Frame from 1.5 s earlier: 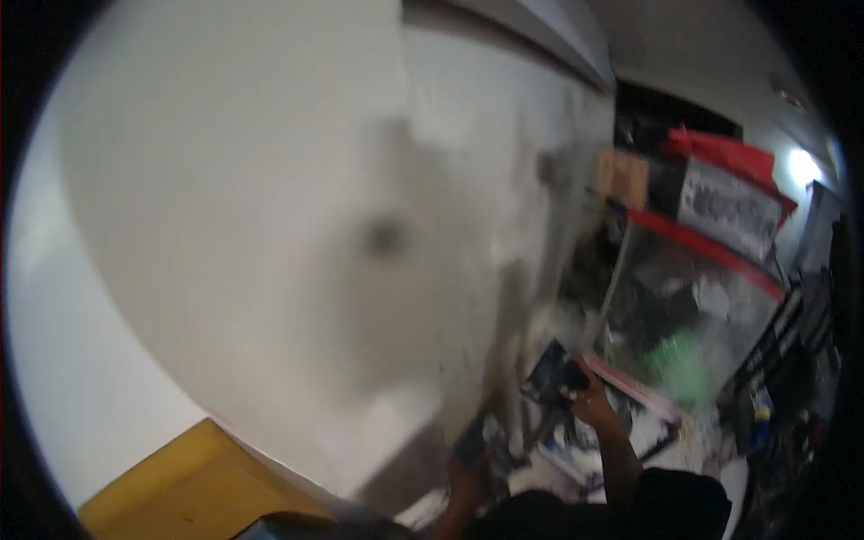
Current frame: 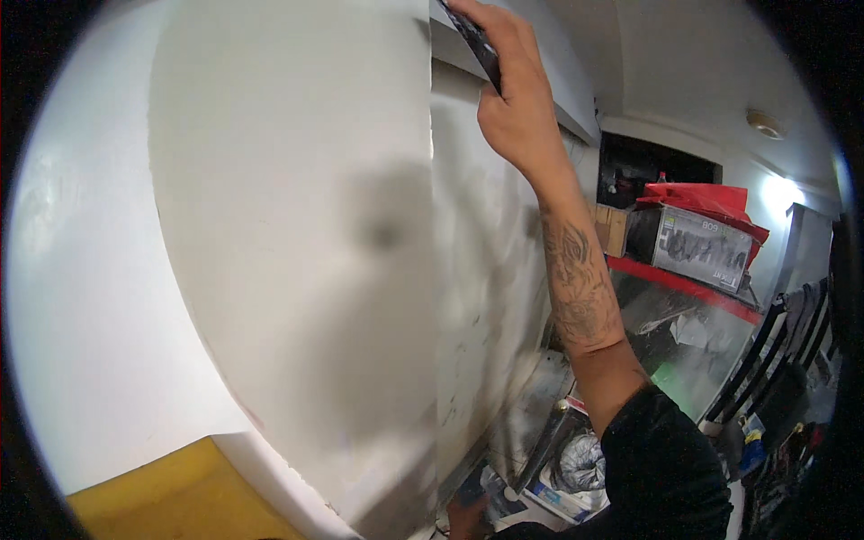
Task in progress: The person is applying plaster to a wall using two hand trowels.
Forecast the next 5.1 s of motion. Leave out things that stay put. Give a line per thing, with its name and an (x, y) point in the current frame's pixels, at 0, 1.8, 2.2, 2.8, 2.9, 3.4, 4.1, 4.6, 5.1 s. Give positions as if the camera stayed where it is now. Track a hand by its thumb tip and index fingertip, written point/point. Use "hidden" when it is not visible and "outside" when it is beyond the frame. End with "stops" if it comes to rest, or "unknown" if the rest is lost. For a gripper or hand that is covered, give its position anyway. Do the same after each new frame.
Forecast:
black plaster trowel: (475, 43) (434, 170) (467, 227) (434, 327) (431, 338) (456, 430) (538, 460) (469, 324) (419, 123)
blue steel plaster trowel: (486, 491) (486, 499) (492, 499) (480, 505) (482, 505) (473, 515) (506, 425) (501, 461) outside
left hand: (490, 493)/(478, 482) (479, 500)/(464, 495) (497, 502)/(488, 496) (485, 507)/(471, 497) (486, 509)/(474, 498) (479, 514)/(468, 504) (513, 425)/(499, 425) (511, 459)/(490, 456) outside
right hand: (505, 71)/outside (453, 207)/(422, 139) (475, 271)/(449, 205) (426, 357)/(411, 321) (426, 365)/(412, 333) (445, 455)/(442, 440) (536, 468)/(528, 446) (485, 341)/(480, 311) (412, 149)/(436, 100)

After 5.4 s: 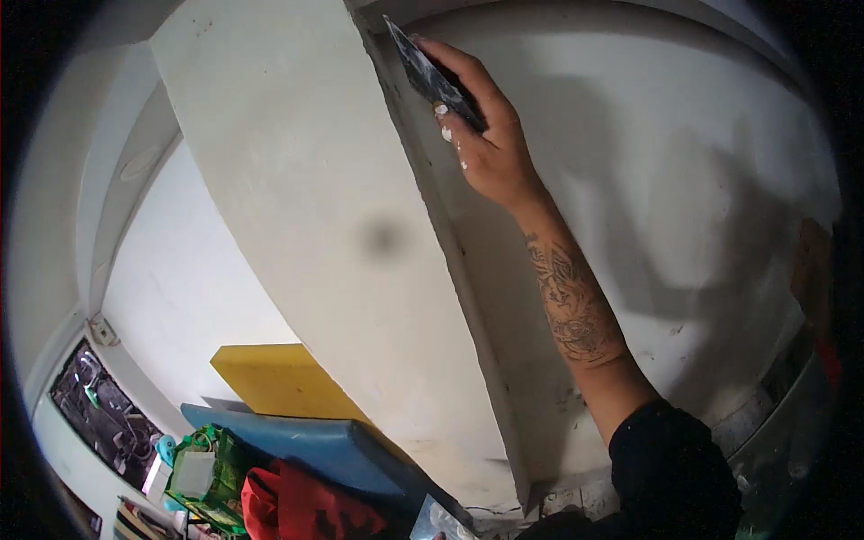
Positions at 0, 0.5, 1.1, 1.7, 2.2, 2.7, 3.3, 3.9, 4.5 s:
black plaster trowel: (432, 77) (412, 90) (417, 128) (453, 169) (478, 216) (490, 271) (498, 321) (502, 357) (509, 381)
blue steel plaster trowel: (439, 521) (442, 520) (436, 529) (444, 536) (445, 537) (438, 539) outside outside outside
left hand: outside/(430, 528) (461, 535)/(456, 528) outside outside/(437, 538) outside/(436, 537) outside/(427, 532) outside/(419, 534) outside/(416, 538) outside
right hand: (449, 104)/(426, 45) (437, 122)/(396, 55) (447, 166)/(401, 94) (481, 210)/(438, 142) (500, 252)/(464, 187) (505, 295)/(474, 243) (507, 335)/(486, 301) (501, 367)/(493, 342) (509, 389)/(498, 371)

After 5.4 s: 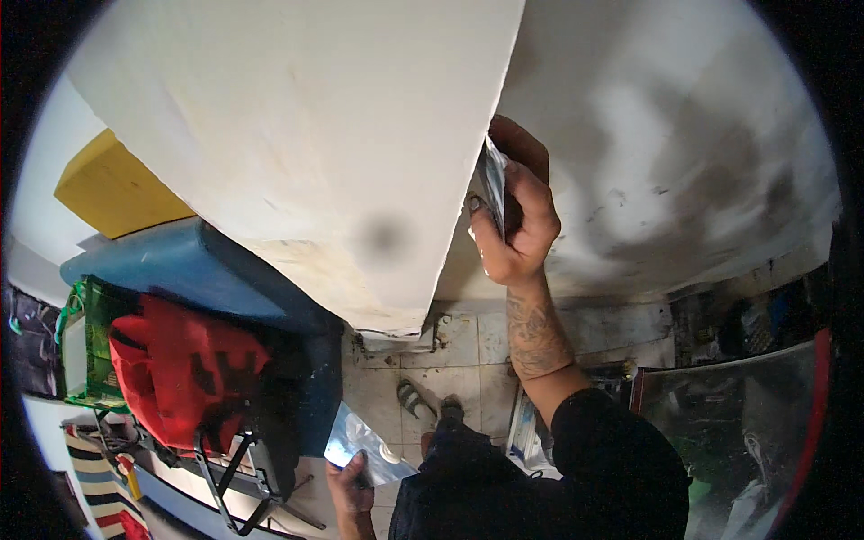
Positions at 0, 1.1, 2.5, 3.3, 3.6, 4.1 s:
black plaster trowel: (491, 186) hidden (456, 289) (483, 388) (451, 453) (437, 464)
blue steel plaster trowel: (363, 447) (371, 454) (377, 446) (404, 394) (387, 422) (336, 478)
left hand: (362, 456)/(348, 435) (367, 460)/(353, 444) (373, 453)/(361, 439) (403, 403)/(387, 382) (388, 425)/(375, 405) (333, 484)/(319, 462)

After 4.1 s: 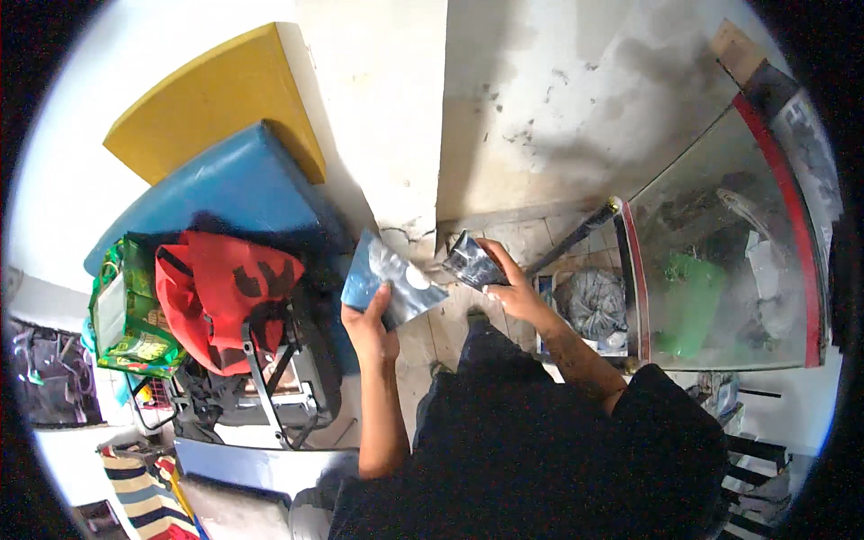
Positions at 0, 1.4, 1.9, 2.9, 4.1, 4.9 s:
black plaster trowel: (473, 263) (457, 247) (500, 220) (511, 257) (490, 91) (474, 59)
blue steel plaster trowel: (389, 281) (397, 230) (422, 198) (365, 223) (379, 285) (418, 256)
left hand: (387, 284)/(373, 268) (396, 231)/(384, 222) (416, 194)/(418, 186) (357, 216)/(366, 207) (373, 275)/(376, 273) (420, 248)/(429, 237)
right hand: (493, 290)/(476, 239) (474, 255)/(453, 245) (508, 238)/(498, 219) (521, 277)/(508, 247) (493, 106)/(497, 79) (476, 73)/(491, 49)

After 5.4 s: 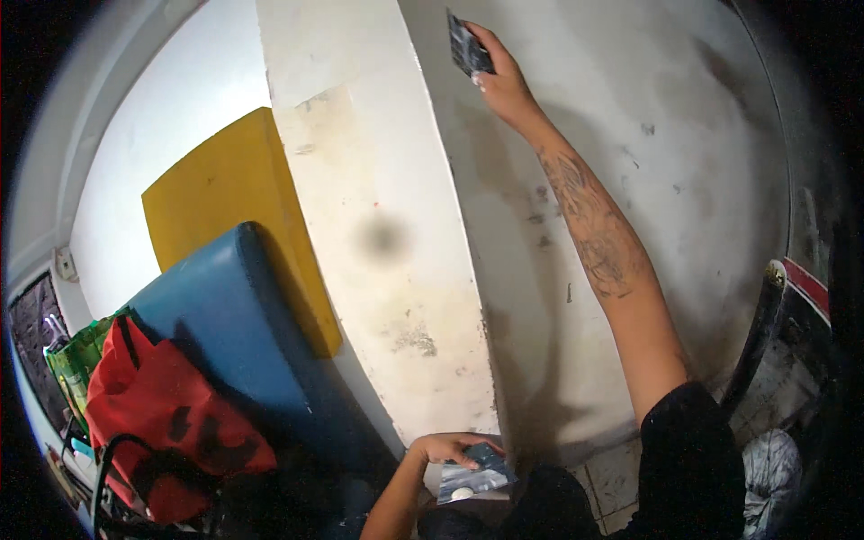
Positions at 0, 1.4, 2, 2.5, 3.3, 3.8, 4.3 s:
black plaster trowel: (467, 47) (435, 67) (454, 115) (472, 183) (499, 314) (569, 411) hidden
blue steel plaster trowel: (474, 475) (476, 478) (479, 478) (479, 477) (478, 477) (499, 453) (568, 454)
left hand: (478, 470)/(502, 452) (478, 472)/(503, 452) (479, 473)/(502, 452) (480, 474)/(505, 451) (480, 476)/(504, 453) (485, 450)/(473, 441) (557, 449)/(548, 443)
right hand: (479, 72)/(461, 20) (447, 88)/(421, 35) (467, 142)/(442, 86) (484, 209)/(461, 156) (504, 328)/(490, 292) (581, 433)/(589, 390) (604, 492)/(607, 465)

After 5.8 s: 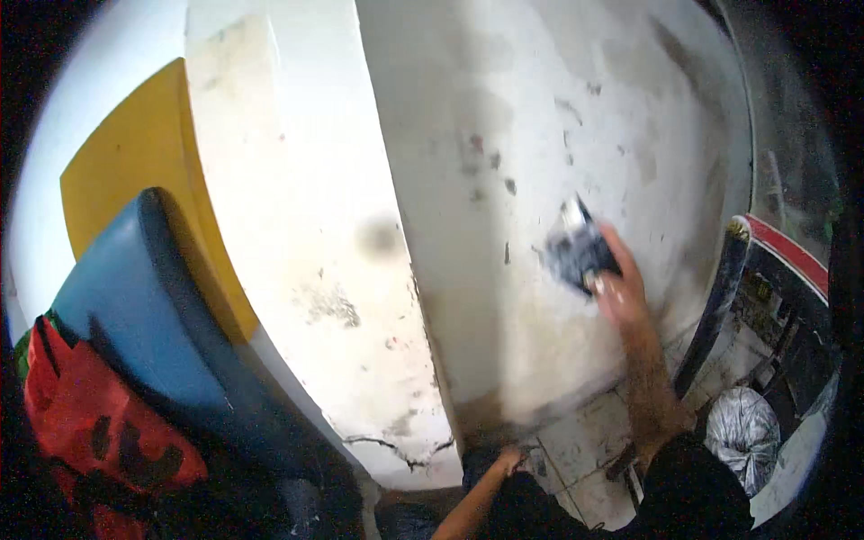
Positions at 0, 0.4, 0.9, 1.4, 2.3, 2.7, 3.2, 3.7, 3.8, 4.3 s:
black plaster trowel: (578, 251) outside outside (387, 4) (403, 121) (419, 192) (454, 279) outside outside (393, 4)
blue steel plaster trowel: (531, 463) (533, 449) (536, 451) (537, 451) (535, 453) (535, 453) (530, 449) (526, 446) stops
left hand: (527, 448)/(528, 445) (532, 432)/(533, 434) (532, 438)/(534, 441) (524, 439)/(525, 442) (529, 438)/(530, 437) (528, 438)/(529, 436) (518, 440)/(519, 439) (520, 438)/(516, 431) stops
right hand: (587, 279)/(580, 222) outside outside (411, 13)/outside (421, 147)/(366, 107) (425, 223)/(391, 177) (470, 300)/(434, 260) outside outside (397, 36)/outside

